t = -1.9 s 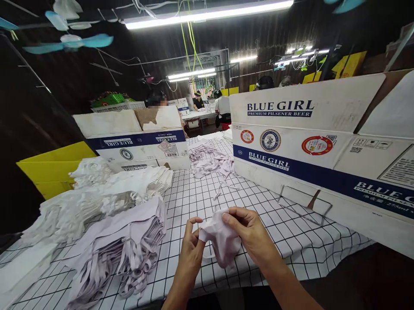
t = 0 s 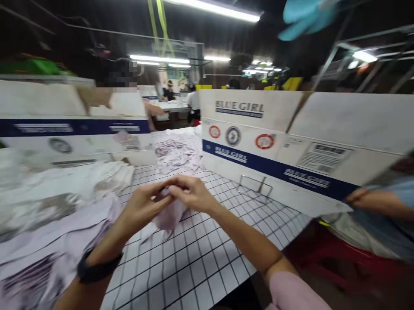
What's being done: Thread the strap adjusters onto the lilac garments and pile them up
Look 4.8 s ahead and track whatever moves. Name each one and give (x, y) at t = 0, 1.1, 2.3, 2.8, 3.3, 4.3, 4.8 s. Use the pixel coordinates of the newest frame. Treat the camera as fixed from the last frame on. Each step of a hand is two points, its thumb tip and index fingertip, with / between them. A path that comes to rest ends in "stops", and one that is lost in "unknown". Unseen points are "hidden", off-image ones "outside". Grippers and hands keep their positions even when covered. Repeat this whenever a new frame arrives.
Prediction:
lilac strappy garment: (168, 211) (173, 201) (228, 213) (231, 236) (217, 229) (202, 206) (180, 289)
left hand: (184, 191)/(184, 183) (139, 171)/(142, 171) (152, 216)/(166, 209) (176, 252)/(188, 241) (207, 234)/(206, 229) (144, 212)/(148, 207) unknown
right hand: (177, 188)/(168, 186) (210, 198)/(210, 200) unknown

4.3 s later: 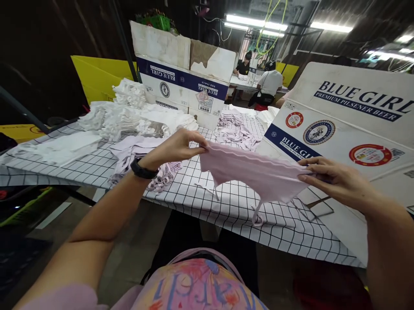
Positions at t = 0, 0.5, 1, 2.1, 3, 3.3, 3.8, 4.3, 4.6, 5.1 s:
lilac strappy garment: (254, 172) (317, 181) (248, 214) (228, 188) (232, 187) (227, 187) (226, 187) (226, 188) (227, 188) (230, 187)
left hand: (211, 152)/(212, 151) (210, 100)/(214, 92) (200, 169)/(204, 162) (212, 193)/(216, 183) (227, 197)/(230, 190) (246, 206)/(253, 202) (255, 213)/(258, 206) stops

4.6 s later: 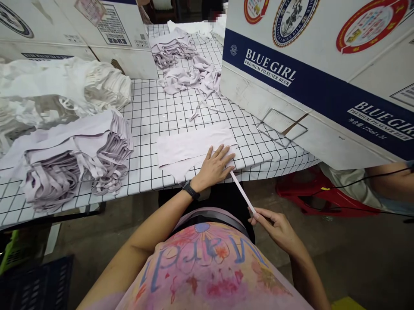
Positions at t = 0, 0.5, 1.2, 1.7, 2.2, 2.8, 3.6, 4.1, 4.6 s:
left hand: (234, 167)/(235, 155) (233, 167)/(234, 155) (233, 167)/(234, 154) (233, 165)/(235, 154) (231, 164)/(230, 167) (223, 168)/(220, 172) (212, 147)/(214, 149) (215, 146)/(214, 152) (214, 146)/(212, 152)
right hand: (254, 213)/(247, 209) (273, 210)/(263, 201) (284, 187)/(279, 185) (262, 163)/(259, 164) (234, 166)/(234, 169) (223, 168)/(223, 173) (218, 149)/(220, 156) (215, 148)/(216, 153) (214, 148)/(217, 153)

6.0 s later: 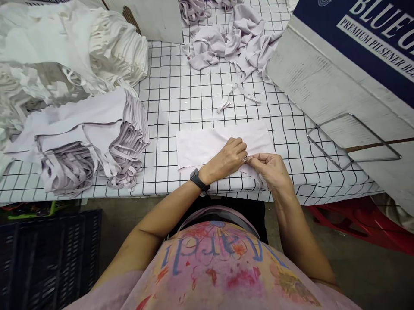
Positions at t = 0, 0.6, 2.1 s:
lilac strappy garment: (223, 149) (223, 149) (228, 156)
left hand: (246, 154)/(242, 161) (246, 154)/(241, 161) (241, 165)/(245, 143)
right hand: (245, 157)/(245, 161) (248, 156)/(249, 160) (257, 151)/(254, 134)

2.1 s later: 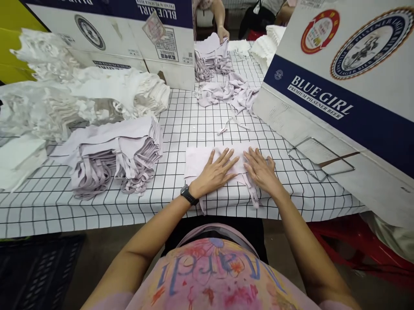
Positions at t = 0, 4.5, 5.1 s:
left hand: (237, 174)/(240, 156) (205, 190)/(214, 180) (196, 185)/(200, 180)
right hand: (249, 162)/(247, 150) (240, 215)/(228, 206) (223, 185)/(220, 185)

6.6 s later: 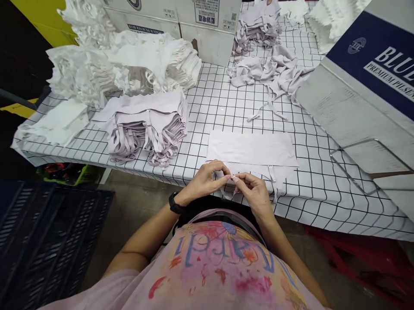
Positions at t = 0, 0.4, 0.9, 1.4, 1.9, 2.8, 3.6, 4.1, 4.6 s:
lilac strappy garment: (251, 154) (252, 154) (253, 154) (254, 154) (254, 155) (253, 155) (250, 153) (250, 153) (261, 142)
left hand: (231, 175)/(228, 179) (233, 162)/(233, 161) (234, 158)/(233, 160) (237, 161)/(235, 163) (235, 161)/(233, 164) (221, 159)/(230, 159) (206, 137)/(212, 132) (215, 135)/(215, 133) (207, 121)/(211, 120)
right hand: (233, 177)/(232, 181) (240, 173)/(239, 179) (239, 165)/(238, 171) (236, 161)/(242, 171) (237, 161)/(242, 170) (244, 167)/(241, 171) (296, 140)/(294, 136) (283, 137)/(287, 140) (320, 125)/(326, 115)

